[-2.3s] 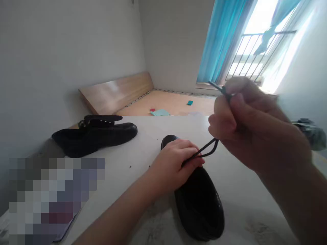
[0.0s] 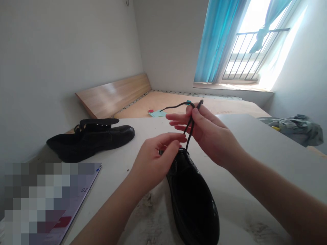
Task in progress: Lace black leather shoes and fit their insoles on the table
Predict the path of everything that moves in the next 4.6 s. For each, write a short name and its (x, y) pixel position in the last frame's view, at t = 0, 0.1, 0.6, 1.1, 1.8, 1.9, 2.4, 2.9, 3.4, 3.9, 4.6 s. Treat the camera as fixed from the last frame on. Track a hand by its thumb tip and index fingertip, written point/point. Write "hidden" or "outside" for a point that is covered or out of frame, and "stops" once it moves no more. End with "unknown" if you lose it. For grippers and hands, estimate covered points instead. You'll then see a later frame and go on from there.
black leather shoe: (189, 189) (189, 189) (189, 189) (189, 189) (189, 189) (189, 189) (187, 177) (188, 182) (187, 185) stops
black shoelace: (191, 127) (188, 129) (177, 150) stops
left hand: (178, 141)/(184, 149) (188, 145)/(194, 150) (120, 105)/(124, 115) (152, 151)/(153, 158) (159, 162)/(166, 158) (161, 163)/(167, 160) (167, 160)/(176, 161) (162, 167)/(169, 165) (164, 167)/(167, 168) (165, 164)/(168, 166) (168, 163)/(170, 166)
right hand: (190, 106)/(187, 116) (186, 110)/(182, 120) (209, 96)/(210, 103) (199, 154)/(204, 162) (196, 158)/(186, 153) (196, 158)/(184, 153) (193, 157)/(188, 159) (201, 164)/(190, 161) (202, 167)/(194, 169) (202, 167)/(194, 169) (200, 159)/(193, 163)

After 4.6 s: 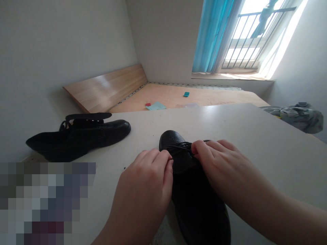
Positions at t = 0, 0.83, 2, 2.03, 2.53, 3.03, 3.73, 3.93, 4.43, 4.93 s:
black leather shoe: (192, 188) (207, 199) (207, 199) (207, 199) (204, 193) (199, 197) (194, 190) stops
black shoelace: (180, 146) (178, 137) (172, 139) (172, 138) (173, 122) hidden (193, 140) (186, 138) (178, 142) (175, 143)
left hand: (168, 160)/(170, 163) (178, 101)/(185, 125) (170, 155)/(169, 157) (171, 156)/(169, 157) (174, 168)/(182, 158) (186, 173)/(187, 163) (173, 136)/(179, 148) (186, 146)/(190, 148) (173, 133)/(179, 149) (176, 138)/(186, 145)
right hand: (204, 154)/(197, 159) (177, 140)/(177, 150) (170, 122)/(181, 143) (170, 118)/(181, 139) (167, 121)/(172, 138) unknown

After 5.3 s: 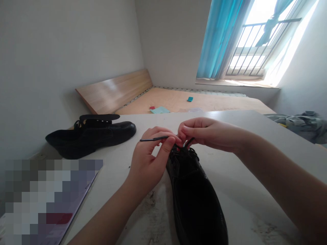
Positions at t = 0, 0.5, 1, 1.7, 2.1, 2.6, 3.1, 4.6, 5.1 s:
black shoelace: (180, 146) (186, 152) (184, 151) (188, 151) (186, 154) (187, 152) (188, 153) (184, 149) (185, 149)
left hand: (175, 137)/(182, 145) (169, 133)/(170, 157) (167, 142)/(170, 130) (182, 148)/(179, 161) (179, 149)/(171, 161) (181, 146)/(182, 159) (189, 155)/(184, 158) (194, 154)/(190, 154) (192, 152)/(191, 158)
right hand: (178, 130)/(182, 142) (192, 127)/(202, 139) (197, 147)/(195, 146) (193, 149)/(206, 156) (203, 156)/(218, 163) (203, 152)/(194, 156) (189, 161)/(197, 163) (193, 152)/(186, 156) (192, 153)/(192, 156)

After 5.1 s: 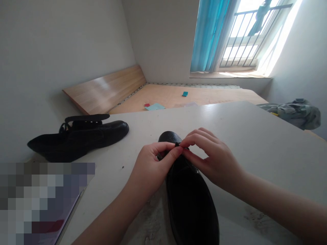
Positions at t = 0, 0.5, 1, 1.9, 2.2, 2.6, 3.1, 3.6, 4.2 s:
black shoelace: (178, 145) (177, 145) (176, 145) (178, 153) (177, 156) (178, 153) stops
left hand: (183, 148)/(183, 154) (180, 146)/(181, 157) (182, 149)/(184, 152) (180, 153)/(183, 155) (179, 159)/(181, 159) (175, 156)/(182, 150) (175, 156)/(178, 155) (173, 155)/(176, 158) (173, 153)/(176, 155)
right hand: (184, 149)/(184, 151) (184, 149)/(186, 156) (183, 156)/(185, 160) (180, 158)/(181, 162) (180, 158)/(181, 160) (179, 157)/(181, 161) (180, 157)/(182, 158) (182, 151)/(181, 160) (179, 154)/(178, 154)

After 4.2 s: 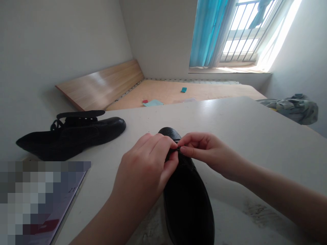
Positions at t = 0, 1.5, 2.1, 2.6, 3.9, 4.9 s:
black leather shoe: (185, 184) (185, 184) (185, 184) (185, 184) (217, 182) (276, 129)
black shoelace: (178, 149) (177, 149) (179, 148) (178, 148) (203, 136) (281, 100)
left hand: (171, 150)/(174, 152) (167, 153)/(166, 157) (177, 149)/(170, 164) (171, 149)/(162, 164) (164, 141)/(159, 146) (168, 145)/(164, 151)
right hand: (178, 151)/(176, 150) (192, 147)/(191, 152) (180, 147)/(189, 153) (188, 149)/(190, 152) (243, 210)/(263, 219) unknown

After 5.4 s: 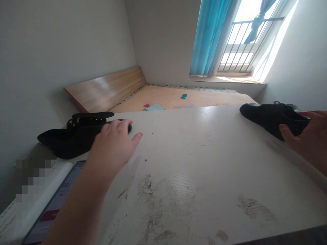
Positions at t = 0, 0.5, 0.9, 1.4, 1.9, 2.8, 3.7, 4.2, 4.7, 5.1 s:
black leather shoe: (82, 140) (90, 136) (93, 135) (117, 129) (146, 144) (141, 144) stops
black insole: (93, 116) (93, 116) (93, 116) (106, 110) (138, 114) hidden (119, 134) (120, 126) stops
black shoelace: (72, 123) (72, 123) (72, 123) (89, 124) hidden hidden (130, 125) (128, 136) (101, 120) hidden
left hand: (142, 132)/(132, 126) (85, 144)/(74, 140) (87, 138)/(78, 138) (117, 131)/(113, 132) (138, 132)/(137, 120) unknown
right hand: (278, 124)/(302, 110) (201, 143)/(199, 134) (211, 137)/(208, 132) (209, 138)/(206, 136) (209, 138)/(206, 137) (208, 138)/(205, 138) (208, 139)/(204, 139) (208, 139)/(204, 139) (201, 145)/(195, 145) (153, 169)/(147, 148)

